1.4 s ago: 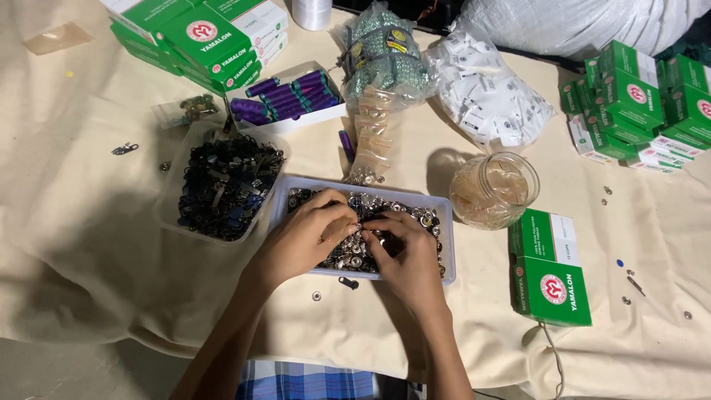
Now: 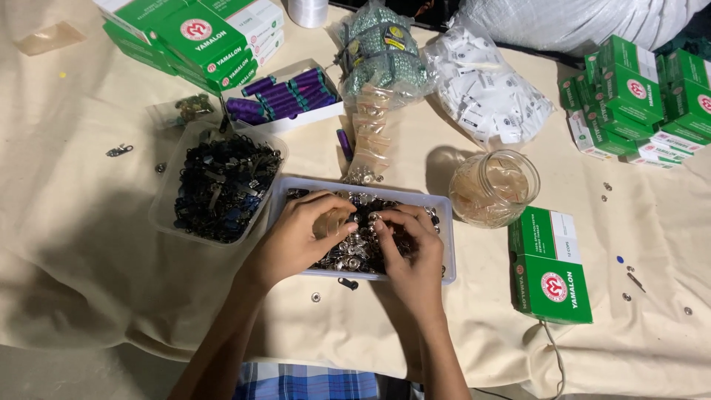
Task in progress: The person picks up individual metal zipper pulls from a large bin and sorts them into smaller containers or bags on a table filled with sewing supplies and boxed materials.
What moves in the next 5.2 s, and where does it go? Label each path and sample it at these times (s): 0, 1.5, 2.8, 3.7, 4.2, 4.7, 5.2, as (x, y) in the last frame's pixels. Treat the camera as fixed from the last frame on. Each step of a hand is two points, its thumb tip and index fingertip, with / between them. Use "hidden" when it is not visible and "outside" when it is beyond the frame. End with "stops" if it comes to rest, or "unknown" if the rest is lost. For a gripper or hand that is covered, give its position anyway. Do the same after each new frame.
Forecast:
small amber plastic bag: (330, 222) (324, 194) (332, 213) (334, 218) stops
left hand: (348, 229)/(354, 214) (334, 195)/(341, 188) (351, 231)/(349, 199) (347, 235)/(353, 204) (347, 234)/(356, 216) (346, 231)/(356, 217) (348, 225)/(358, 218)
right hand: (379, 221)/(376, 215) (342, 251)/(348, 207) (365, 239)/(365, 212) (361, 236)/(367, 208) (365, 241)/(373, 210) (362, 238)/(357, 217) (362, 245)/(362, 224)

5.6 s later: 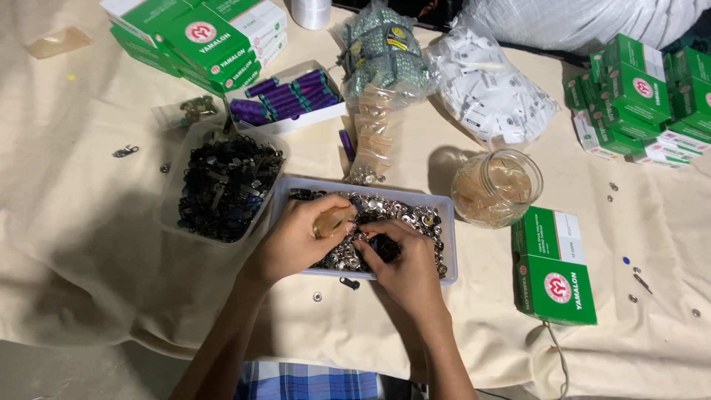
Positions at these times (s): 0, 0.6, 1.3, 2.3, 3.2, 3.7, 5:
small amber plastic bag: (332, 220) (331, 220) (329, 221) (329, 218) (334, 231) (348, 219) (343, 211)
small silver metal fastener: (360, 234) (360, 232) (356, 221) (360, 217) (336, 230) hidden hidden
left hand: (345, 226)/(355, 216) (347, 227)/(357, 212) (346, 227)/(357, 208) (351, 220)/(365, 206) (340, 242)/(330, 235) (358, 242)/(350, 226) (351, 222)/(341, 218)
right hand: (359, 245)/(360, 228) (362, 245)/(361, 227) (363, 233)/(368, 223) (368, 229)/(368, 217) (345, 242)/(336, 222) (365, 228)/(366, 224) (357, 239)/(364, 217)

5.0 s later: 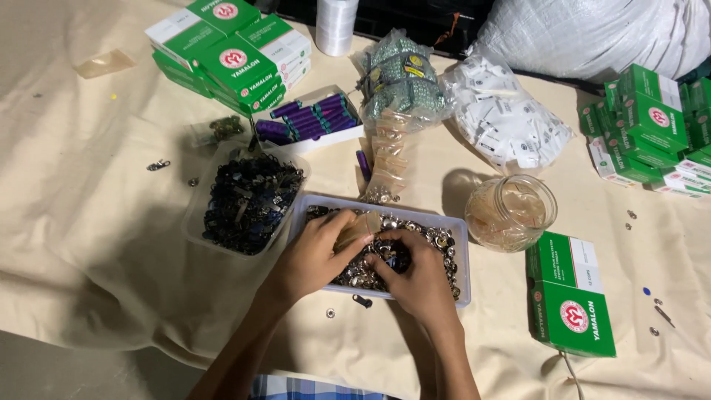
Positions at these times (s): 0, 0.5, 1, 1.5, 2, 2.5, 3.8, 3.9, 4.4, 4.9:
small amber plastic bag: (359, 229) (359, 228) (356, 225) (348, 221) (357, 221) (404, 200) (392, 179) (390, 181) (389, 190) (383, 204)
left hand: (366, 240)/(357, 235) (364, 238)/(357, 232) (361, 236)/(355, 229) (349, 221)/(358, 207) (356, 226)/(365, 215) (406, 187)/(396, 203) (393, 184)/(402, 176) (394, 190)/(397, 175) (390, 195)/(390, 194) (391, 213)/(397, 188)
right hand: (371, 256)/(379, 235) (380, 246)/(384, 236) (389, 245)/(390, 233) (404, 257)/(392, 228) (421, 244)/(405, 221) (397, 235)/(391, 232) (367, 247)/(362, 227) (364, 255)/(359, 228) (382, 236)/(379, 230) (381, 230)/(388, 229)

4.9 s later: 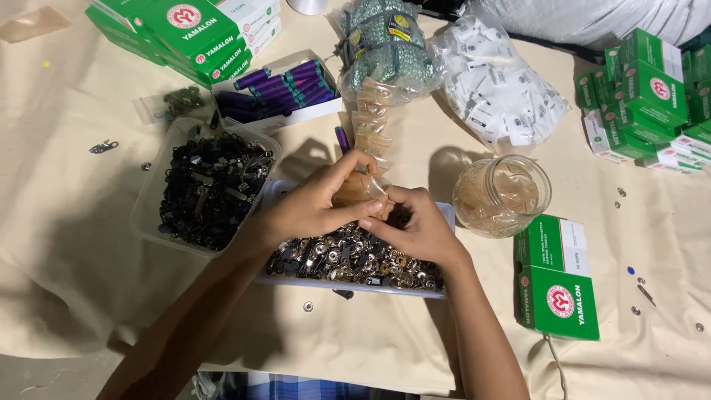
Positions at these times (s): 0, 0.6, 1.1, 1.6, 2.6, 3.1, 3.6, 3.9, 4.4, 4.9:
small amber plastic bag: (362, 193) (350, 174) (351, 184) (329, 143) (348, 153) (350, 154) (350, 156) (351, 157) (355, 155) (349, 158)
left hand: (370, 204)/(377, 176) (368, 183)/(372, 170) (350, 176)/(359, 172) (331, 141)/(347, 131) (350, 161)/(364, 136) (354, 162)/(364, 144) (358, 166)/(369, 141) (360, 166)/(373, 137) (351, 168)/(368, 144) (366, 177)/(369, 126)
right hand: (361, 221)/(368, 220) (376, 213)/(381, 215) (380, 192)/(378, 202) (329, 255)/(322, 230) (331, 247)/(325, 234) (353, 227)/(343, 209) (360, 229)/(342, 219) (348, 241)/(335, 222) (355, 236)/(347, 222) (401, 186)/(399, 179)

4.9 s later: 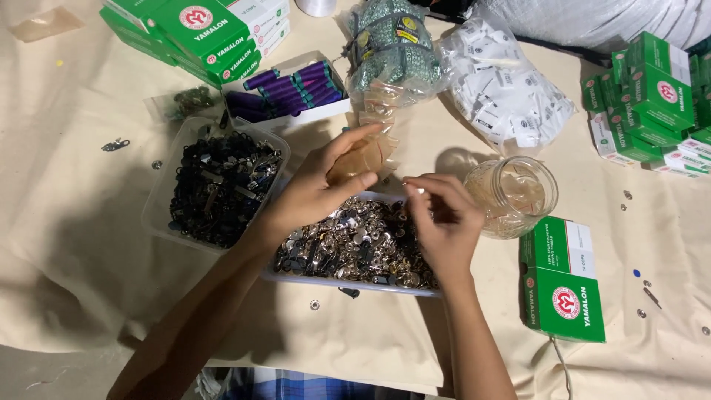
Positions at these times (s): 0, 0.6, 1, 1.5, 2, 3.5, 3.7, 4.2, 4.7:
small amber plastic bag: (358, 159) (369, 191) (367, 152) (367, 150) (367, 159) (359, 184) (365, 190) (364, 193) (360, 170)
small silver metal fastener: (419, 190) (402, 188) hidden hidden hidden hidden hidden hidden hidden
small silver metal fastener: hidden hidden hidden hidden (381, 207) (388, 194) (401, 197) (391, 196) hidden
left hand: (374, 178)/(378, 128) (387, 215)/(392, 172) (361, 158)/(378, 126) (355, 153)/(366, 145) (370, 163)/(382, 159) (378, 202)/(385, 173) (382, 211)/(392, 182) (388, 212)/(395, 184) (378, 191)/(369, 156)
right hand: (408, 187)/(406, 180) (406, 193)/(406, 169) (392, 199)/(387, 197) (365, 238)/(354, 227) (383, 215)/(381, 203) (387, 201)/(396, 203) (406, 198)/(412, 202) (398, 196)/(398, 195) (367, 237)/(367, 226)

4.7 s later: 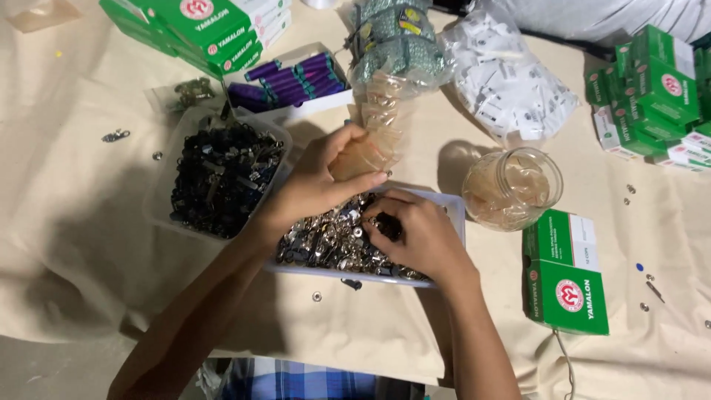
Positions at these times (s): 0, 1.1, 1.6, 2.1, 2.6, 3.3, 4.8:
small amber plastic bag: (361, 158) (368, 157) (367, 167) (361, 141) stops
small silver metal fastener: hidden (390, 196) (409, 174) hidden hidden hidden hidden
left hand: (379, 179)/(370, 144) (371, 154)/(384, 154) (381, 171)/(389, 158) (333, 115)/(371, 122) (346, 129)/(368, 123) (351, 127)/(377, 121) (360, 141)/(377, 129)
right hand: (368, 226)/(368, 215) (394, 196)/(396, 194) (414, 174)/(405, 163) (348, 234)/(343, 219) (354, 221)/(341, 215) (349, 231)/(344, 216) (372, 201)/(368, 194)

